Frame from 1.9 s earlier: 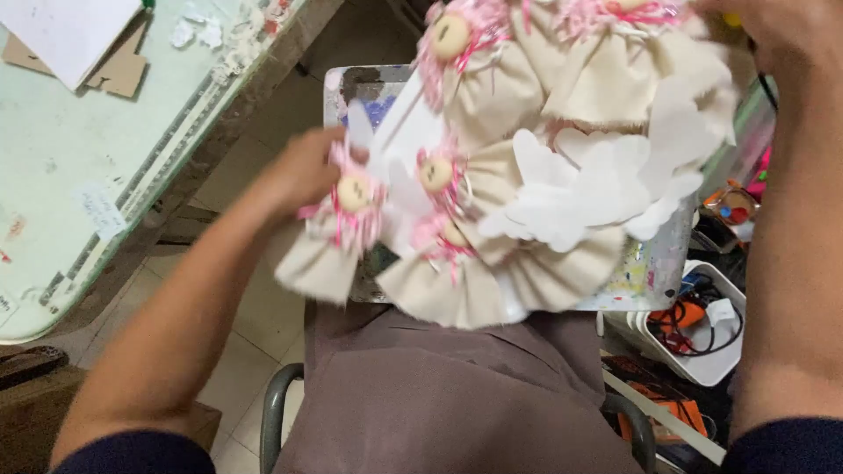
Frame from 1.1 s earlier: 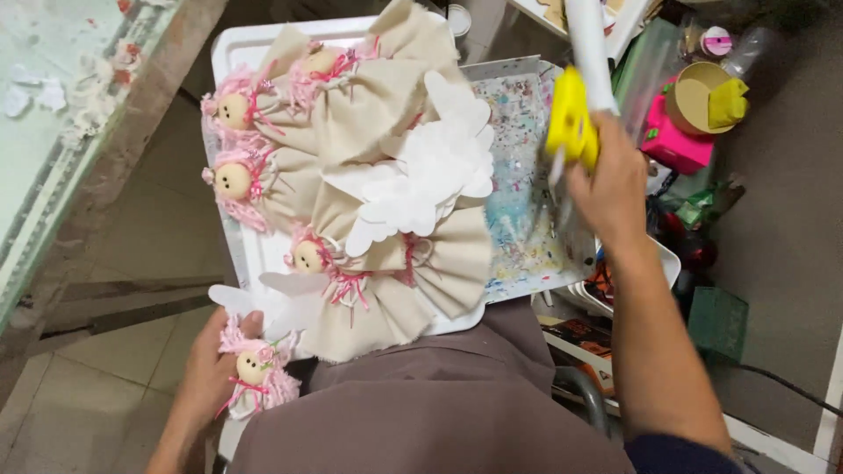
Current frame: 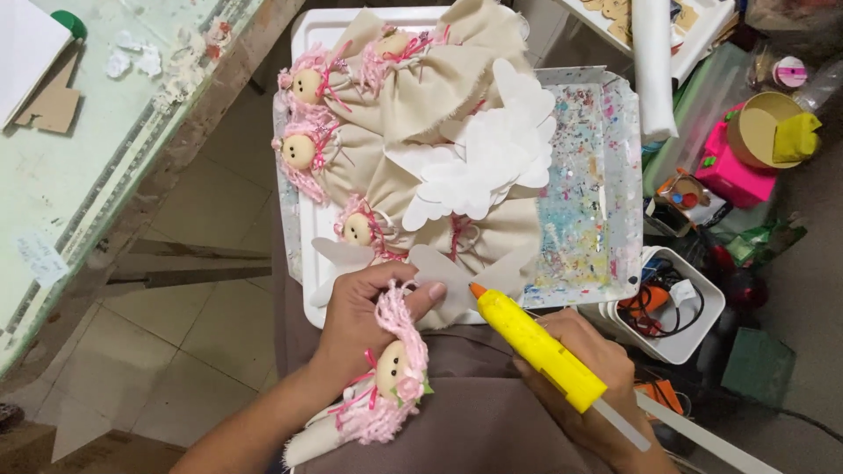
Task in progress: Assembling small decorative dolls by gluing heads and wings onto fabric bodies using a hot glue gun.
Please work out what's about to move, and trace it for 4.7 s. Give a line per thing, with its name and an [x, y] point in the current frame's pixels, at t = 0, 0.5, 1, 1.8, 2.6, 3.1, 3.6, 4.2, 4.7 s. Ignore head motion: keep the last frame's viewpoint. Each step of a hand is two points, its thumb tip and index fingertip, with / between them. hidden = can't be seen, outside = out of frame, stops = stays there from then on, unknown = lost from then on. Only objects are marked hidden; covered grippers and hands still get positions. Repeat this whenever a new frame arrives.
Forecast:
yellow hot glue gun: [540, 348] [538, 351] [535, 353] [532, 359] [528, 364] [536, 354] [594, 364] [584, 244] [614, 267]
pink-haired fabric doll: [371, 398] [375, 401] [376, 399] [375, 398] [374, 393] [375, 394] [372, 391] [376, 350] [388, 322]
white wing cutout: [464, 283] [464, 284] [463, 283] [465, 283] [462, 280] [464, 283] [466, 285] [472, 241] [491, 234]
left hand: [442, 290]/[414, 311] [444, 301]/[428, 311] [442, 302]/[427, 305] [441, 297]/[422, 300] [439, 288]/[412, 299] [445, 295]/[420, 305] [439, 293]/[419, 297] [442, 245]/[422, 264] [433, 223]/[448, 233]
right hand: [518, 356]/[525, 333] [516, 357]/[529, 343] [513, 359]/[527, 346] [520, 367]/[529, 356] [529, 377]/[527, 362] [514, 359]/[528, 349] [584, 354]/[597, 338] [600, 262]/[601, 221] [504, 270]/[498, 235]

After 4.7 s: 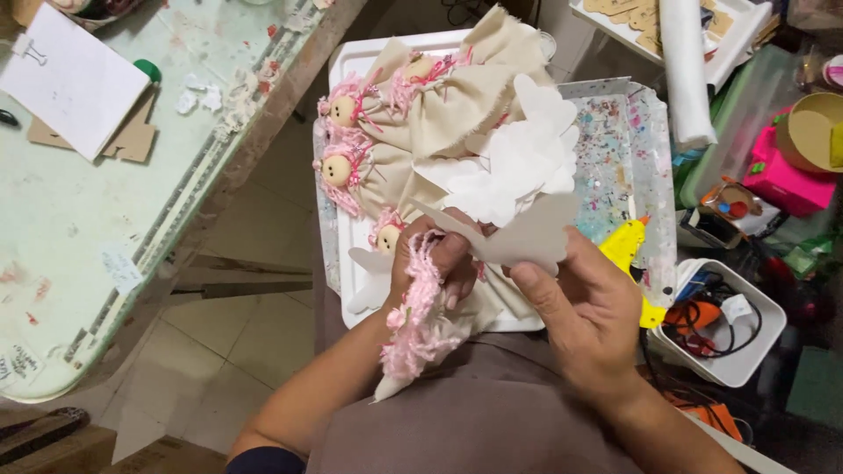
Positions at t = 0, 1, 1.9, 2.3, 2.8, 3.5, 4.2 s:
pink-haired fabric doll: [416, 323] [377, 306] [499, 302] [527, 286] [517, 275] [524, 291] [521, 286]
white wing cutout: [511, 237] [405, 321] [519, 236] [551, 217] [543, 205] [554, 231] [558, 243]
left hand: [456, 229]/[471, 239] [366, 214]/[384, 203] [425, 217]/[427, 198] [515, 288]/[503, 223] [511, 261]/[502, 218] [524, 286]/[518, 245] [513, 288]/[506, 247]
right hand: [522, 268]/[517, 236] [432, 383]/[423, 344] [509, 278]/[524, 278] [579, 261]/[561, 257] [582, 257]/[565, 239] [547, 268]/[566, 220] [541, 282]/[566, 215]

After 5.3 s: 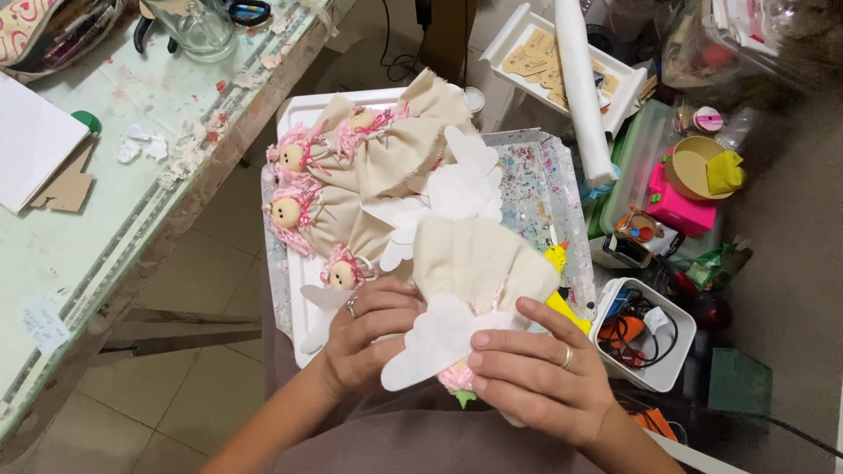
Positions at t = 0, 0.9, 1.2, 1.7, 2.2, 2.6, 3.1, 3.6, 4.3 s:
pink-haired fabric doll: [477, 300] [443, 325] [448, 329] [442, 314] [447, 347] [449, 350] [464, 346] [462, 343] [447, 339]
white wing cutout: [454, 342] [463, 391] [462, 400] [456, 371] [454, 328] [453, 299] [465, 290] [459, 291] [457, 278]
left hand: [412, 347]/[417, 337] [422, 390]/[440, 395] [429, 395]/[442, 403] [419, 362]/[433, 368] [414, 344]/[422, 319] [436, 342]/[430, 321] [428, 311]/[430, 321] [440, 321]/[433, 316] [403, 309]/[416, 292]
right hand: [486, 385]/[475, 382] [510, 344]/[491, 323] [489, 360]/[452, 365] [508, 347]/[505, 346] [512, 324]/[505, 322] [483, 341]/[479, 273] [477, 325]/[481, 292] [467, 328]/[488, 305] [458, 334]/[484, 312]

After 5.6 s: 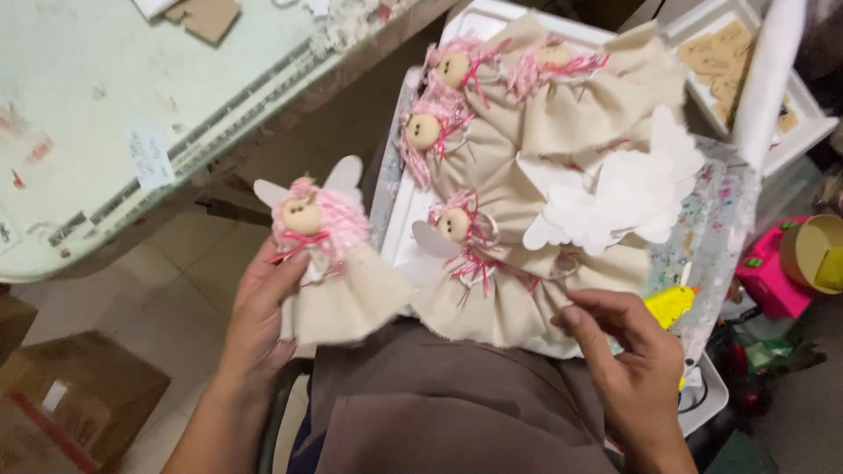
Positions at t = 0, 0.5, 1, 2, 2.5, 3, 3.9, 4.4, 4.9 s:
pink-haired fabric doll: [327, 261] [317, 260] [326, 260] [361, 253] [404, 286] [435, 262] [428, 257] stops
white wing cutout: [314, 190] [296, 186] [304, 191] [340, 189] [411, 222] hidden hidden hidden hidden
pink-haired fabric doll: [487, 221] [487, 221] [487, 221] [497, 225] [547, 214] [601, 267] [449, 363] [358, 356] [447, 420]
white wing cutout: [429, 255] [429, 255] [429, 255] [537, 340] [658, 393] [629, 437] [658, 355] [607, 325] [561, 333]
left hand: [309, 258]/[312, 215] [296, 255]/[300, 218] [306, 256]/[311, 217] [347, 257]/[338, 224] [389, 276]/[389, 245] [423, 269]/[419, 227] [500, 314]/[517, 288] [424, 295]/[471, 261] [546, 356]/[517, 357]
right hand: [566, 313]/[566, 297] [486, 297]/[518, 285] [453, 278]/[458, 251] [524, 260]/[541, 271] [640, 252]/[624, 301] [647, 355]/[648, 317] [764, 328]/[763, 296] [678, 346]/[740, 329] [615, 360]/[672, 336]

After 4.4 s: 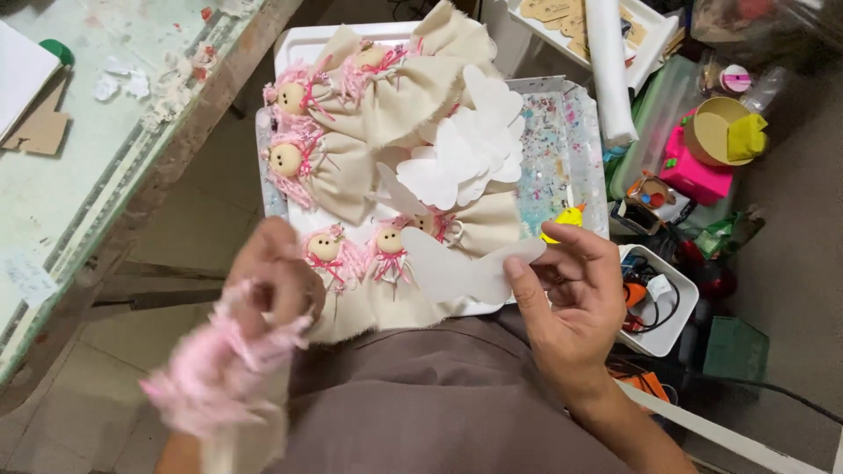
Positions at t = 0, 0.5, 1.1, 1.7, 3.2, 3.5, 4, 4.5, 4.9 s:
yellow hot glue gun: [566, 220] [566, 220] [566, 220] [566, 220] [566, 220] [566, 220] [566, 220] [556, 245] [619, 270]
pink-haired fabric doll: [227, 379] [366, 409] [403, 373] [398, 377] [402, 380] [404, 378] [401, 374] [407, 363] [410, 362]
white wing cutout: [472, 271] [439, 294] [453, 276] [439, 265] [468, 293] [452, 286] [449, 278] [441, 262] [437, 262]
left hand: [257, 305]/[300, 261] [424, 318]/[400, 328] [432, 304]/[417, 279] [423, 289]/[414, 304] [433, 303]/[445, 286] [432, 300]/[445, 292] [430, 296]/[436, 289] [418, 293]/[400, 295] [416, 286]/[383, 310]
right hand: [511, 264]/[551, 231] [471, 297]/[505, 258] [477, 296]/[519, 249] [463, 286]/[475, 247] [481, 325]/[474, 285] [470, 294]/[464, 242] [483, 269]/[479, 219] [553, 280]/[582, 253] [585, 292]/[596, 277]

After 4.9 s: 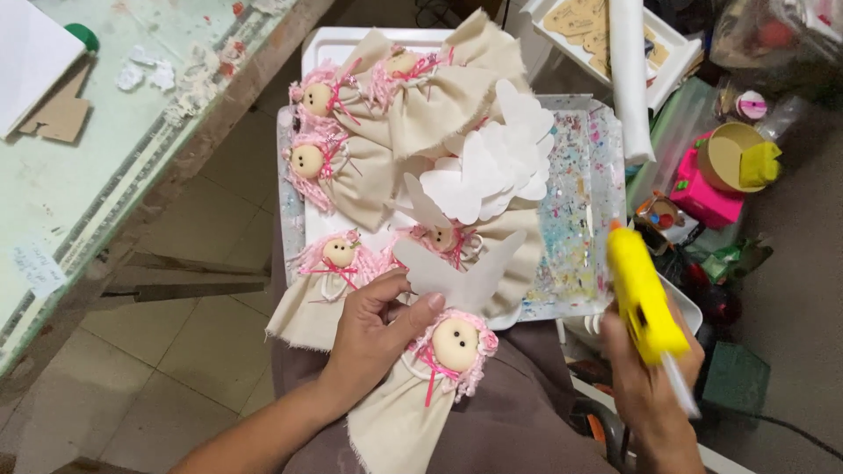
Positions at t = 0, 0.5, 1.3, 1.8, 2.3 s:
yellow hot glue gun: [641, 295] [570, 356] [566, 353] stops
white wing cutout: [461, 276] [479, 291] stops
left hand: [437, 299]/[402, 322] [456, 321]/[430, 334] stops
right hand: [605, 316]/[617, 301] [553, 381]/[555, 370] [549, 377]/[559, 362] [549, 379]/[556, 363] [547, 379]/[561, 374]

